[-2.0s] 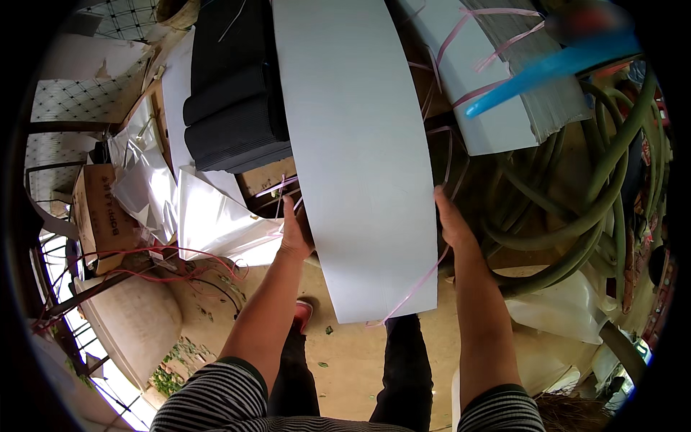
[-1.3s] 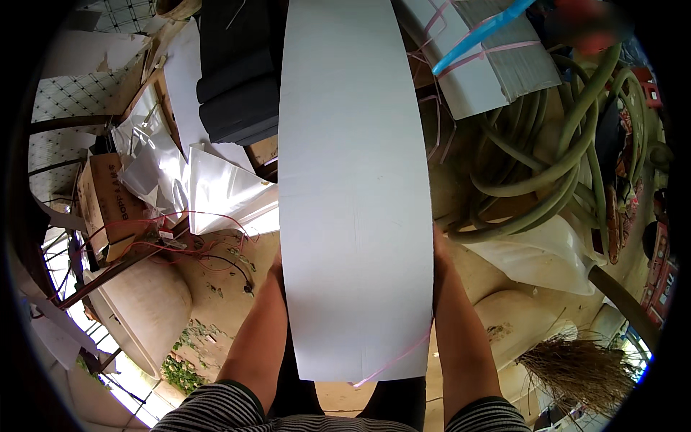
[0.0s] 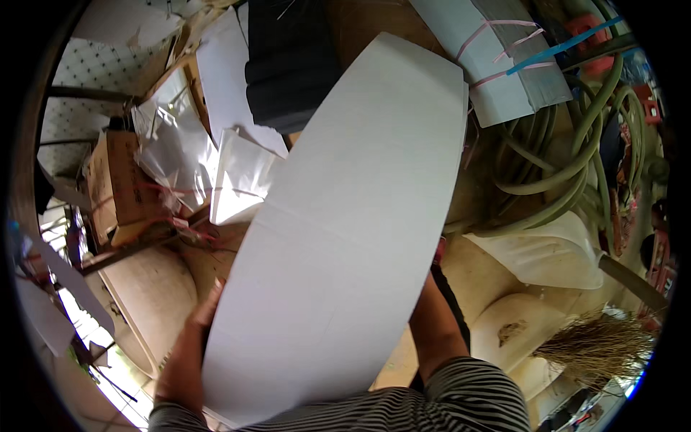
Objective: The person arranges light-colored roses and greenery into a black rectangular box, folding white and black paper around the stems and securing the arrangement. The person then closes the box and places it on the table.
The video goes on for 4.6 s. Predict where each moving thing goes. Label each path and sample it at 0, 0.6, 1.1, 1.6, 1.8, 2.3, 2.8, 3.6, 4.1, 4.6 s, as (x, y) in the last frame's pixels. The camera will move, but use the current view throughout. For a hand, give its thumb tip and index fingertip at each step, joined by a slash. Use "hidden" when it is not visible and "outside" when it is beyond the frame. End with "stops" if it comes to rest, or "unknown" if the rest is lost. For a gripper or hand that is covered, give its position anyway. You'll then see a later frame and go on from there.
stack of white cardboard sheets: (335, 238) outside hidden hidden hidden hidden (99, 419) (78, 379) (67, 356) (59, 339)
left hand: (220, 280)/(248, 295) outside/(215, 401) unknown
right hand: (416, 248)/(402, 244) (397, 355)/(369, 339) outside unknown

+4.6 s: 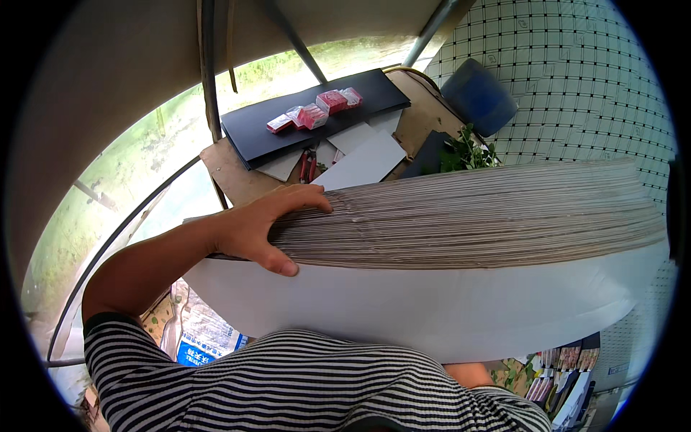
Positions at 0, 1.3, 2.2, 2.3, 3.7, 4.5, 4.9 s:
stack of white cardboard sheets: (421, 248) (360, 146) stops
stack of black paper sheets: (430, 157) (419, 185) (453, 200) (452, 196) (320, 266) stops
black corrugated paper sheet: hidden hidden hidden hidden (388, 199) (431, 222) (477, 247)
left hand: (292, 278)/(328, 208) (325, 129)/(349, 94) (422, 187)/(409, 185) (427, 181)/(413, 177) (350, 209)/(335, 193) (454, 198)/(465, 162) (459, 345)/(475, 347)
right hand: (448, 252)/(431, 238) (418, 216)/(423, 211) (431, 211)/(438, 207) (433, 207)/(436, 205) (410, 231)/(425, 220) (461, 227)/(455, 216) (483, 229)/(463, 215)

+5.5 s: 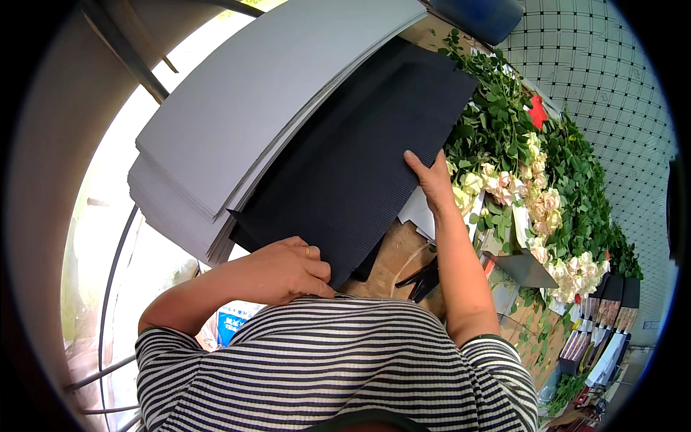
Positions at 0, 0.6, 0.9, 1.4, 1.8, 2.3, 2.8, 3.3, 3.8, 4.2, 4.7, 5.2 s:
stack of white cardboard sheets: (265, 108) (257, 108) (262, 110) (243, 113) (252, 107) (253, 108) (254, 98) (260, 92) (261, 92) (258, 91) (249, 75) (345, 63)
black corrugated paper sheet: (356, 162) (386, 133) stops
left hand: (314, 295)/(335, 296) (186, 114)/(156, 94) (195, 123)/(183, 113) (191, 75)/(178, 81) (205, 76)/(203, 91) (207, 88)/(201, 91) (203, 59)/(193, 71) (210, 59)/(205, 42) (207, 109)/(241, 108) (190, 107)/(207, 116) (187, 115)/(183, 88) (215, 97)/(230, 52)
right hand: (407, 153)/(426, 138) (343, 110)/(350, 112) (283, 116)/(293, 128) (302, 93)/(295, 113) (306, 91)/(295, 102) (297, 96)/(288, 116) (294, 106)/(297, 134) (345, 75)/(315, 85) (326, 64)/(290, 66) (286, 59)/(294, 71) (249, 61)/(283, 67) (402, 291)/(423, 262)

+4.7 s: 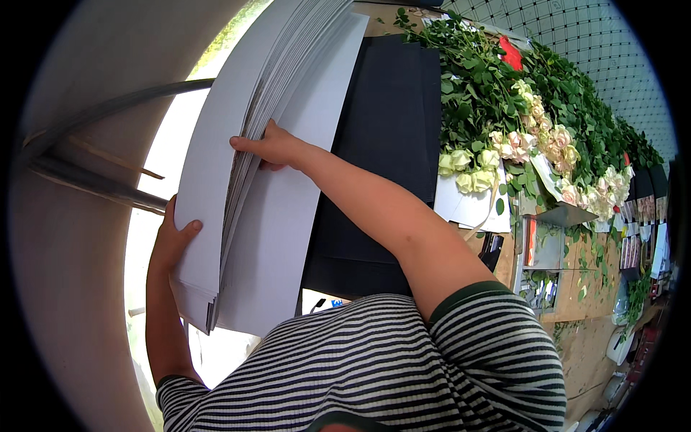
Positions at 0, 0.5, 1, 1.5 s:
stack of white cardboard sheets: (238, 151) (339, 110) (339, 110) hidden
left hand: (198, 220)/(178, 192) (233, 213)/(219, 155) (541, 362)/(539, 355) (571, 372)/(567, 368)
right hand: (233, 143)/(266, 129) (475, 294)/(482, 259) (541, 379)/(547, 367) (514, 412)/(510, 414)

